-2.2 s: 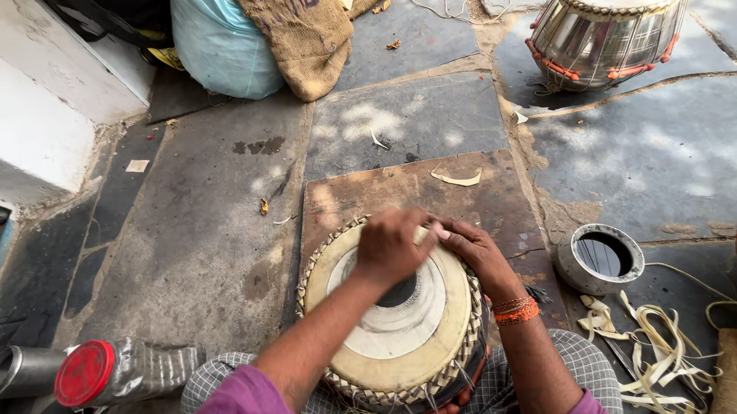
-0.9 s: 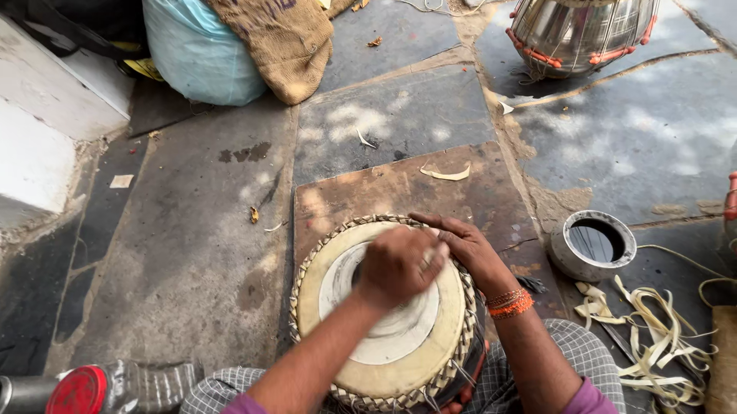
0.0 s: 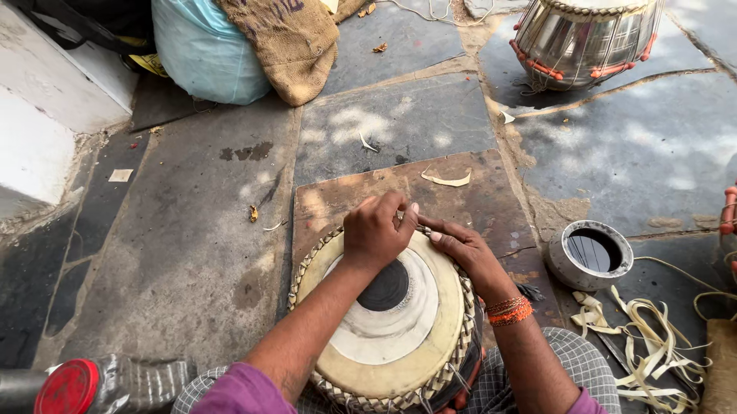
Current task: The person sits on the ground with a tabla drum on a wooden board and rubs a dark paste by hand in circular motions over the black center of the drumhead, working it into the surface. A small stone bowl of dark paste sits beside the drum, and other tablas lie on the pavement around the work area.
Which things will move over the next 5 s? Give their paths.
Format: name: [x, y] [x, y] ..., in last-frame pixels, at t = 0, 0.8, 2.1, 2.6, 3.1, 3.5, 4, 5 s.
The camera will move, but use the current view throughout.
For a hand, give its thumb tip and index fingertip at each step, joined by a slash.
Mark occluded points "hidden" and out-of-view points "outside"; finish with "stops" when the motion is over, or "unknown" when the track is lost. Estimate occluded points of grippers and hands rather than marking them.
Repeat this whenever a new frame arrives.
left hand: [433, 219]/[417, 224] [409, 216]/[396, 223] [404, 280]/[390, 273] [394, 258]/[382, 260] [397, 259]/[381, 264] [408, 261]/[387, 257] [436, 290]/[415, 270] [430, 233]/[424, 232]

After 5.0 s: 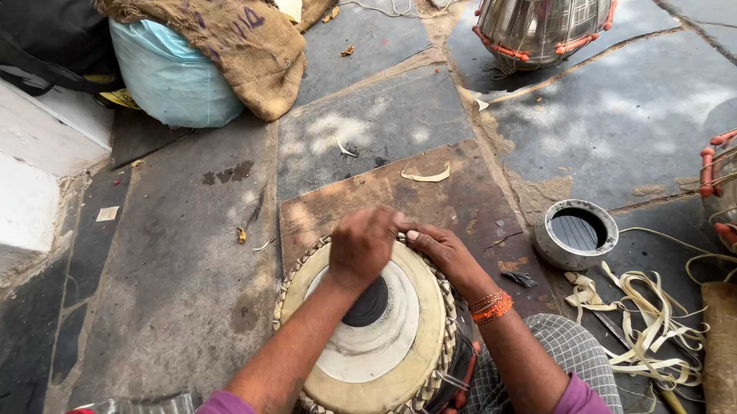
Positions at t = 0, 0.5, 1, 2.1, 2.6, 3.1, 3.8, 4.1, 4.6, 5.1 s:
tabla drum with cream head and braided rim: [366, 324] [367, 321] [355, 326] [355, 326] [355, 326] [355, 326] [426, 319] [414, 312] [403, 309] [402, 307]
smooth black polishing stone: hidden hidden [400, 280] [393, 229] [398, 272] [394, 285] hidden hidden hidden hidden
left hand: [410, 235]/[405, 234] [450, 274]/[434, 279] [494, 357]/[457, 273] outside outside outside/[376, 395] [374, 253]/[374, 223] [367, 254]/[367, 225] stops
right hand: [413, 234]/[396, 227] [411, 237]/[390, 227] [400, 287]/[409, 243] [369, 249]/[394, 245] [378, 273]/[401, 267] [377, 286]/[391, 277] [373, 333]/[386, 322] [364, 347]/[376, 333] [352, 309]/[370, 293] [349, 319]/[371, 300]

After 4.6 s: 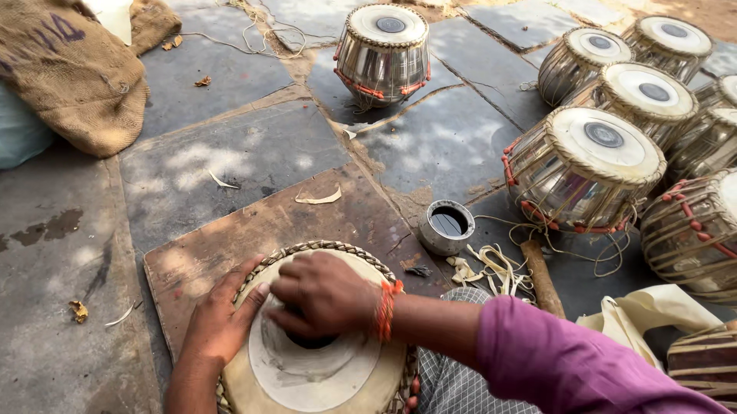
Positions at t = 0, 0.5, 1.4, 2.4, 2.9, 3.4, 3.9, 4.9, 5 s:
tabla drum with cream head and braided rim: [316, 339] [314, 337] [331, 338] [323, 336] [325, 329] stops
smooth black polishing stone: hidden hidden hidden [288, 287] [287, 282] [287, 278] [287, 273] [281, 314] [280, 318]
right hand: [276, 347]/[293, 324] [276, 359]/[296, 330] [276, 393]/[295, 370] [267, 318]/[283, 307] [276, 355]/[288, 339] [274, 353]/[291, 341] [267, 310]/[287, 302] [271, 378]/[291, 361] [264, 335]/[281, 322]

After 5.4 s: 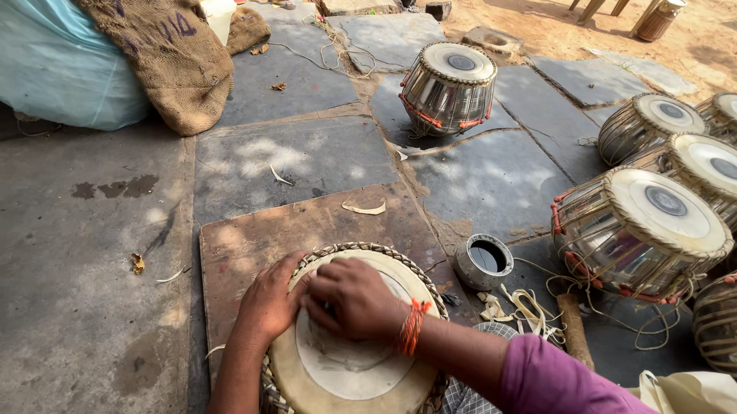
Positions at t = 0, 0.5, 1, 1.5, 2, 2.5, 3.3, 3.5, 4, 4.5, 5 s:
smooth black polishing stone: [327, 306] [330, 289] [329, 284] [328, 278] [328, 273] hidden hidden hidden [323, 272] hidden hidden
left hand: [315, 275]/[303, 250] [308, 273]/[302, 254] [309, 275]/[304, 253] [308, 270]/[304, 251] stops
right hand: [308, 320]/[325, 313] [307, 314]/[325, 307] [310, 369]/[315, 357] [313, 350]/[327, 340] [306, 301]/[323, 295] [312, 320]/[313, 307] [307, 327]/[320, 320] [302, 327]/[315, 318] [300, 294]/[311, 284] [309, 318]/[303, 304] [307, 362]/[297, 349]

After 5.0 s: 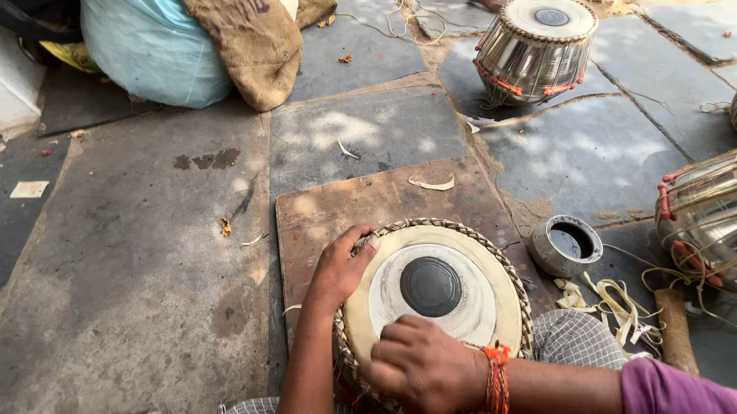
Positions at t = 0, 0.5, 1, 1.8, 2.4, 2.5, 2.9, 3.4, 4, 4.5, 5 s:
tabla drum with cream head and braided rim: [433, 313] [429, 311] [430, 304] [436, 317] [442, 307] [441, 311] [441, 313] [437, 313] [440, 305] [429, 290] [417, 287]
left hand: [374, 244]/[370, 228] [370, 240]/[371, 227] [359, 245]/[338, 255] [380, 246]/[374, 230] [377, 241]/[371, 231] [376, 243]/[369, 231] [373, 243]/[368, 234] [366, 251]/[340, 255] [388, 251]/[368, 230] [370, 243]/[341, 232] [356, 257]/[328, 231]
right hand: [381, 330]/[372, 317] [377, 305]/[388, 299] [386, 270]/[403, 269] [385, 283]/[401, 278] [377, 357]/[397, 348] [378, 321]/[396, 314] [381, 305]/[396, 302] [382, 281]/[401, 280] [381, 358]/[399, 350] [370, 285]/[388, 282] [372, 264]/[393, 263]

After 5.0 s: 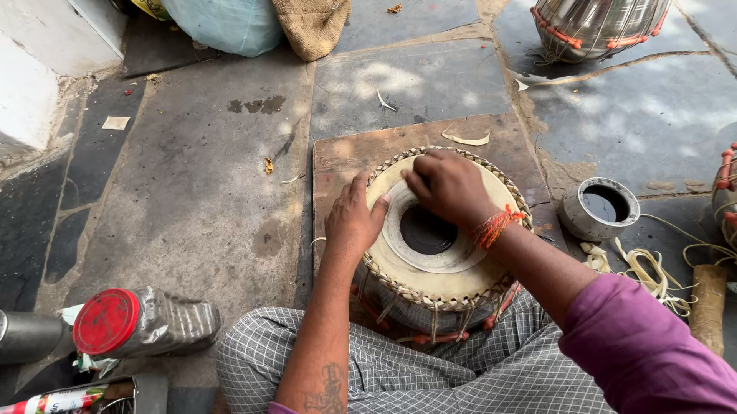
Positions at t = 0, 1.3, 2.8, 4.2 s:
tabla drum with cream head and braided rim: [442, 235] [459, 266] [451, 259] [461, 264]
smooth black polishing stone: [425, 183] [438, 221] [455, 195] hidden
left hand: [386, 199]/[362, 173] [427, 206]/[397, 182] [418, 205]/[384, 186] [425, 209]/[401, 186]
right hand: [399, 202]/[419, 204] [414, 246]/[431, 245] [419, 233]/[441, 230] [402, 305]/[420, 298]

